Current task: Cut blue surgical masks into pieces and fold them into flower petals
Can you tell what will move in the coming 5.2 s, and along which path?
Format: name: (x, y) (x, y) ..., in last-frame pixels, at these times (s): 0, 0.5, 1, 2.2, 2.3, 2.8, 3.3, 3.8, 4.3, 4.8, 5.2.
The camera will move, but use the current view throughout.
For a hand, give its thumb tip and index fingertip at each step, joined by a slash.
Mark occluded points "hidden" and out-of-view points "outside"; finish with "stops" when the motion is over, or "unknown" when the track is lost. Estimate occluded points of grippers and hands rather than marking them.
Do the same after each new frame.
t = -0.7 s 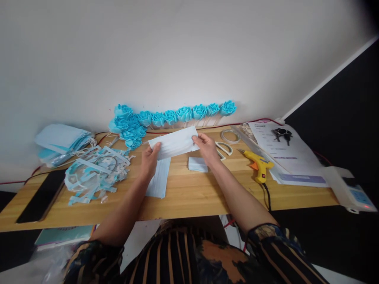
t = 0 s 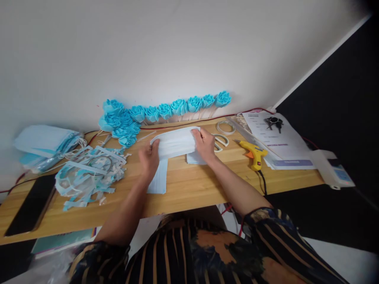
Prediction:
light blue pleated mask sheet: (175, 143) (171, 138) (172, 134) (186, 127) (187, 128) (192, 128) stops
left hand: (158, 140)/(157, 149) (152, 137)/(150, 150) (150, 136)/(155, 145) (160, 140)/(162, 144) (164, 141)/(167, 144) (177, 151)/(174, 152) (174, 154)/(173, 155) (174, 150)/(174, 153) (177, 152)/(174, 154) (176, 153)/(174, 155) (175, 148)/(174, 153)
right hand: (193, 128)/(199, 140) (196, 126)/(191, 138) (193, 126)/(194, 136) (186, 133)/(185, 130) (188, 132)/(187, 129) (190, 129)/(189, 128) (191, 128)/(191, 126) stops

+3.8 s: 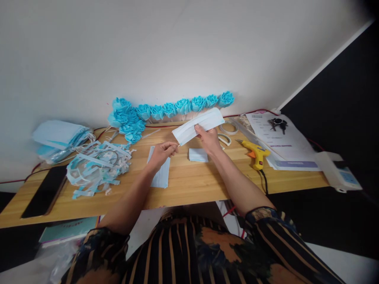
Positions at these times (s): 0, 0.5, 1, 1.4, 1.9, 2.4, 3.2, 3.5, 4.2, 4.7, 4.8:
light blue pleated mask sheet: (198, 125) (196, 126) (197, 126) (198, 125) (198, 125) (189, 131) (196, 126) (196, 127) (192, 129) (178, 129) (178, 129)
left hand: (178, 146)/(177, 149) (180, 148)/(177, 150) (179, 149)/(177, 151) (178, 144)/(177, 149) (178, 145)/(178, 150) (170, 138)/(171, 145) (173, 141)/(173, 144) (172, 141)/(171, 145) (173, 140)/(175, 141) (164, 135)/(165, 137) (162, 134)/(163, 135)
right hand: (195, 125)/(195, 124) (193, 127)/(193, 126) (194, 126)/(195, 125) (194, 125)/(195, 123) (195, 126)/(195, 123) (193, 129)/(190, 126) (196, 125)/(198, 120) (194, 126)/(197, 121) (192, 127)/(194, 123) (204, 118)/(198, 121) (208, 115)/(199, 120)

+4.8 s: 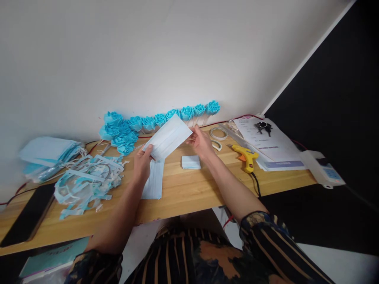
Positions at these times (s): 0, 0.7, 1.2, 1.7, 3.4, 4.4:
light blue pleated mask sheet: (168, 138) (152, 142) (151, 142) (150, 141) (160, 146) (168, 141)
left hand: (153, 144)/(155, 145) (132, 140)/(134, 143) (129, 140)/(130, 141) (128, 140)/(129, 142) (142, 143)/(145, 146) (153, 145)/(155, 144)
right hand: (195, 124)/(188, 129) (175, 143)/(178, 146) (177, 142)/(176, 144) (179, 142)/(178, 145) (178, 138)/(181, 147) (189, 132)/(193, 143)

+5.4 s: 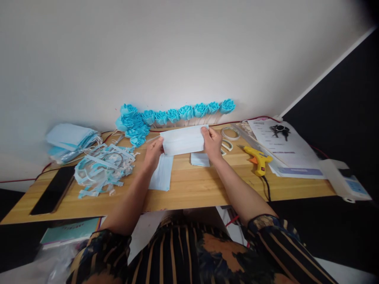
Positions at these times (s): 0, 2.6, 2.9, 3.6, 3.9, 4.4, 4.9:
light blue pleated mask sheet: (184, 140) (162, 148) (165, 148) (173, 155) (175, 159) (175, 148) (166, 134)
white-handled scissors: (225, 145) (216, 143) (221, 134) (198, 140) (191, 139) (198, 129) (199, 136)
left hand: (163, 137)/(167, 143) (161, 144)/(160, 142) (166, 146)/(165, 141) (177, 154)/(176, 148) (179, 155)/(181, 149) (181, 143)/(180, 143) (171, 131)/(167, 130)
right hand: (203, 127)/(207, 139) (219, 150)/(218, 143) (219, 138)/(216, 131) (188, 145)/(193, 132) (181, 145)/(186, 131) (185, 135)/(189, 122) (191, 140)/(188, 134)

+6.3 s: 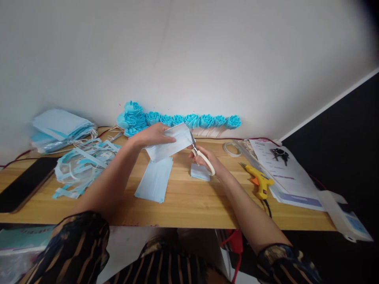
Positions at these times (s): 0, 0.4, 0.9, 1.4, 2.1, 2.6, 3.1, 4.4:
left hand: (175, 142)/(170, 142) (176, 141)/(173, 140) (177, 133)/(174, 138) (177, 132)/(173, 137) (181, 138)/(177, 138) (182, 142)/(177, 141) (184, 141)/(178, 143) (182, 138)/(179, 140)

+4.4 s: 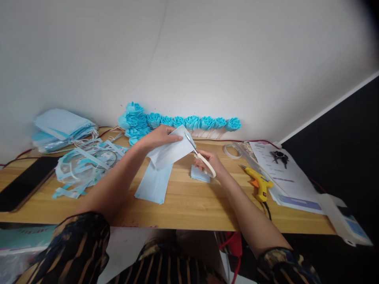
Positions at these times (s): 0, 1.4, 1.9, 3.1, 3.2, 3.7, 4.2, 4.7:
light blue pleated mask sheet: (171, 148) (172, 152) (173, 154) stops
right hand: (192, 161)/(188, 153) (192, 163)/(193, 161) stops

